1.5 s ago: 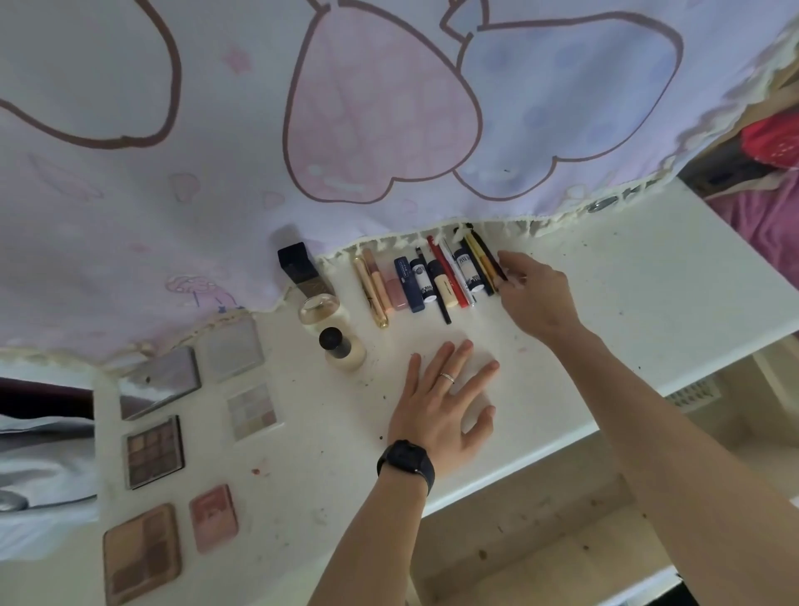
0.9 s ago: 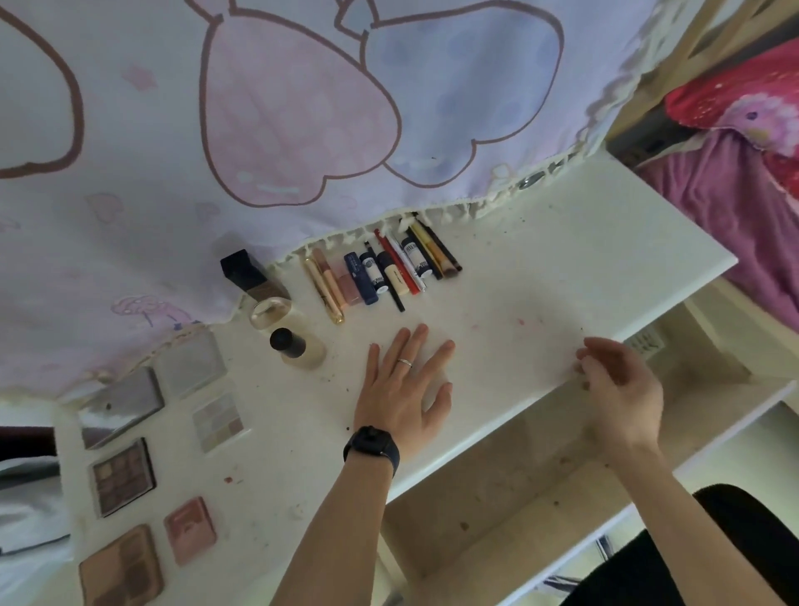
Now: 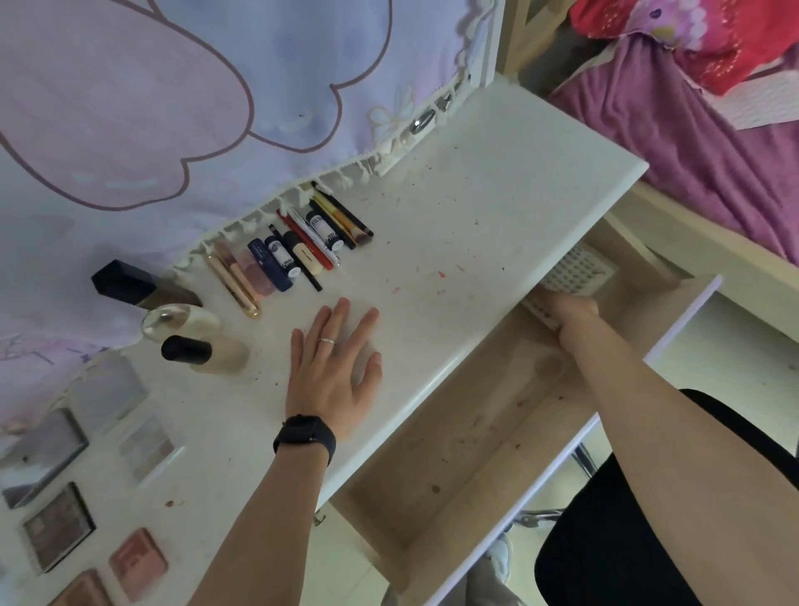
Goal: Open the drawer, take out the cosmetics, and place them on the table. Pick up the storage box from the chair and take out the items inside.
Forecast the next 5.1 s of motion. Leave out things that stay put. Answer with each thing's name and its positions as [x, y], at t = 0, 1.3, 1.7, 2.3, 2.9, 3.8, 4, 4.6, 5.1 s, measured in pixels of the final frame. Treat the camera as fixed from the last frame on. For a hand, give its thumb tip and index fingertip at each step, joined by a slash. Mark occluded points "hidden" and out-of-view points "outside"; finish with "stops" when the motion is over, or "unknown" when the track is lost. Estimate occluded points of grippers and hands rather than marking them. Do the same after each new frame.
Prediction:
clear false eyelash tray: [573, 280] [465, 196] [450, 180] [454, 172] stops
wooden drawer with lilac front: [512, 431] [512, 431] [512, 431] [512, 431] [516, 417] [488, 373] [481, 351] [478, 372] [567, 489]
left hand: [370, 354]/[370, 312] [369, 355]/[368, 311] [370, 356]/[369, 310] [367, 354]/[367, 308] [366, 351]/[368, 309] [366, 351]/[367, 309] [367, 353]/[368, 309] [372, 354]/[368, 310] outside
right hand: [527, 282]/[553, 296] [478, 213]/[493, 182] [442, 226]/[476, 187] [492, 261]/[531, 222] [597, 403]/[546, 416] [517, 348]/[507, 355] [489, 339]/[495, 338] [491, 347]/[506, 354] unknown

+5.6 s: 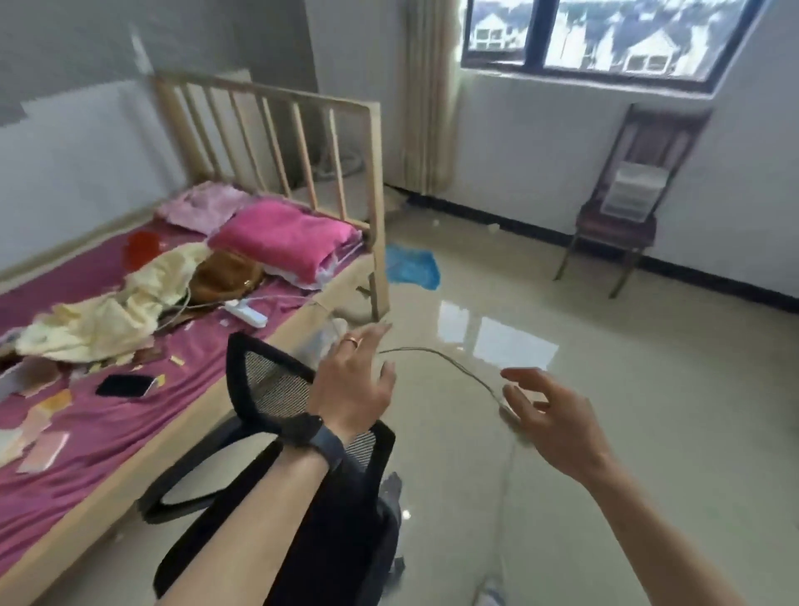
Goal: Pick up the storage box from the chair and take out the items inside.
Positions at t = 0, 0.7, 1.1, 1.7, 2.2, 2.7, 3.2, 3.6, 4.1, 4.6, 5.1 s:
left hand: [388, 363]/[385, 324] [530, 238]/[533, 220] [546, 163]/[552, 152] [621, 133]/[630, 125] [650, 136]/[654, 131] [646, 160]/[642, 163] [630, 188]/[631, 191] [632, 184]/[635, 189] [632, 192]/[628, 199] [630, 200]/[629, 204] [633, 189]/[628, 193]
right hand: [505, 391]/[497, 377] [587, 256]/[582, 253] [591, 180]/[588, 178] [653, 143]/[652, 142] [683, 135]/[680, 135] [671, 153]/[669, 154] [647, 177]/[648, 173] [646, 181]/[646, 176] [647, 181]/[647, 175] [647, 181]/[648, 176] [651, 188]/[651, 186]

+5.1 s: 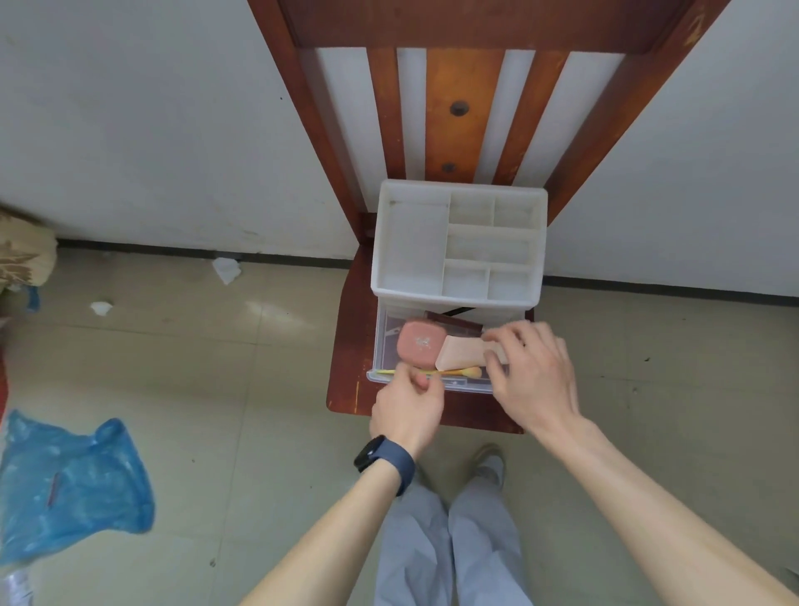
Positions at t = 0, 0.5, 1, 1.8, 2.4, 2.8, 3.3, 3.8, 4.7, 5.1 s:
pink rounded compact: [421, 342] [411, 342] [401, 342] hidden hidden hidden hidden hidden hidden hidden
beige cosmetic tube: [466, 352] [466, 352] [516, 353] hidden hidden hidden hidden hidden hidden hidden
left hand: [434, 373]/[423, 382] [428, 353]/[422, 317] [430, 338]/[397, 321] unknown

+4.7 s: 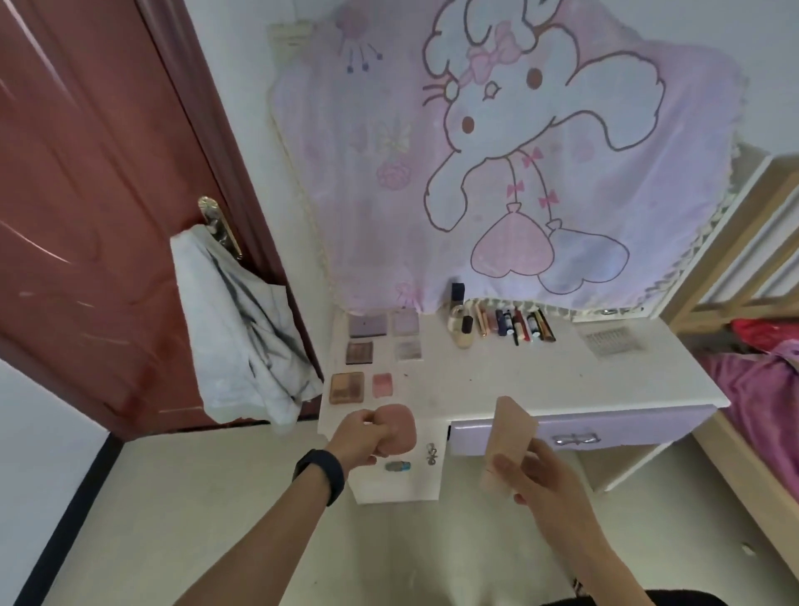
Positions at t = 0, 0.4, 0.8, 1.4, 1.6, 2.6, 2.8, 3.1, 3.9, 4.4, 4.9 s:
pink rounded compact: [395, 429] [417, 348] [418, 333] [426, 330] [426, 328] [365, 344] hidden hidden hidden hidden hidden
beige cosmetic tube: [508, 442] [498, 369] [490, 348] [474, 352] [470, 353] hidden hidden hidden hidden hidden hidden
left hand: [394, 430]/[385, 419] [408, 388]/[403, 378] [408, 379]/[407, 371] [409, 389]/[410, 362] [409, 388]/[410, 362] [174, 475]/[156, 461] outside unknown
right hand: [496, 464]/[499, 452] [488, 383]/[493, 378] [481, 356]/[489, 352] [469, 360]/[466, 351] [466, 360]/[462, 352] [234, 386]/[222, 384] outside unknown

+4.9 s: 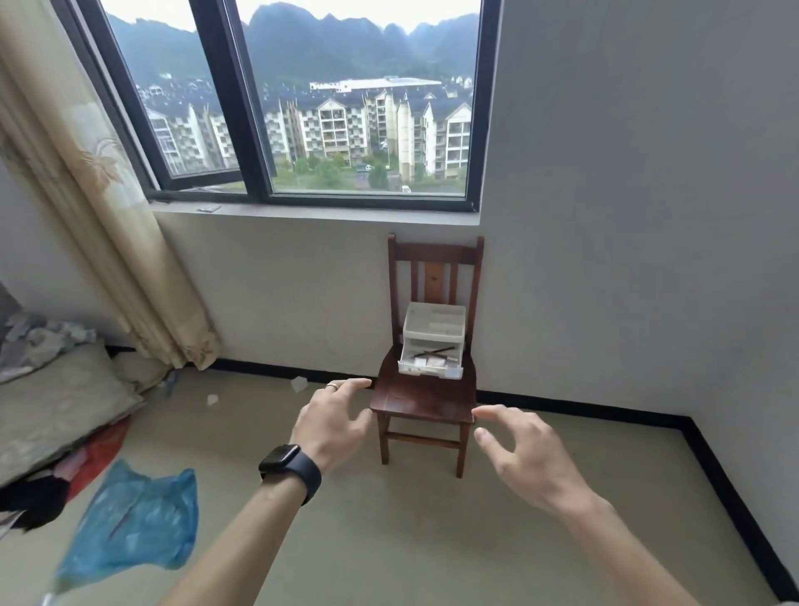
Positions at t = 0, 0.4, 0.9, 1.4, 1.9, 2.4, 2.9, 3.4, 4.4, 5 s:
small white square case: hidden hidden [412, 326] [410, 324] [408, 322] [406, 321] [417, 328] [535, 357] hidden hidden
clear square blush case: hidden hidden [424, 325] [431, 349] [435, 351] [440, 320] [455, 331] [584, 375] hidden hidden
left hand: [369, 408]/[369, 378] [378, 346]/[380, 332] [406, 337]/[404, 334] [417, 357]/[419, 352] [417, 354]/[415, 351] [405, 320]/[403, 319] [416, 326]/[413, 326] [535, 352]/[530, 352] unknown
right hand: [478, 431]/[470, 410] [437, 348]/[434, 341] [432, 340]/[439, 339] [431, 353]/[440, 350] [433, 357]/[439, 355] [439, 328]/[441, 325] [456, 339]/[458, 337] [583, 386]/[588, 380] unknown

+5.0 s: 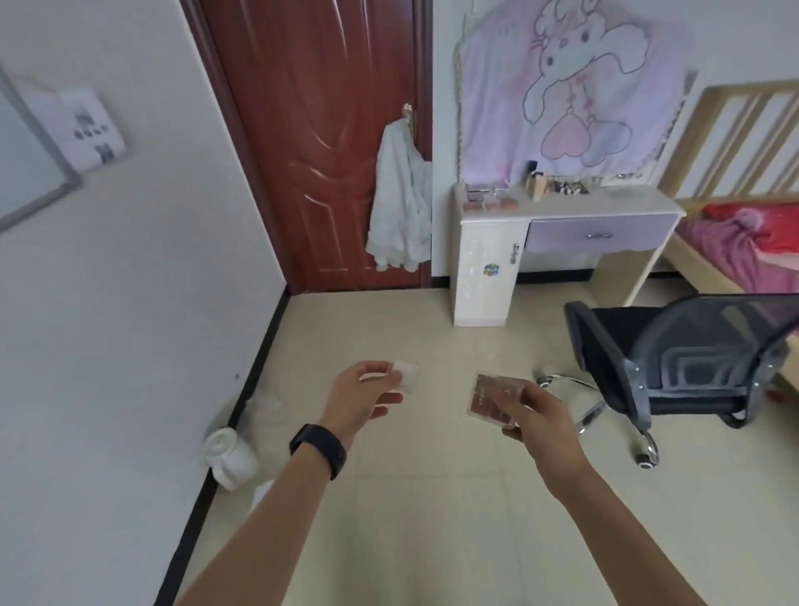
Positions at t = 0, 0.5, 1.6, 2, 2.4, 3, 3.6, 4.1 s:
small white square case: [402, 376] [463, 220] [513, 185] [502, 197] [516, 188] [522, 194] hidden hidden
clear square blush case: [494, 400] [523, 235] [552, 191] [530, 199] [528, 209] [525, 207] hidden hidden
left hand: [400, 372]/[396, 367] [461, 218]/[459, 218] [512, 181]/[509, 186] [503, 197]/[502, 197] [514, 188]/[514, 186] [518, 190]/[516, 191] [434, 179]/[432, 181] [374, 280]/[365, 284]
right hand: [493, 390]/[490, 386] [521, 229]/[519, 233] [557, 191]/[555, 191] [534, 198]/[534, 198] [532, 204]/[533, 209] [531, 205]/[533, 208] [453, 157]/[451, 153] [380, 228]/[377, 228]

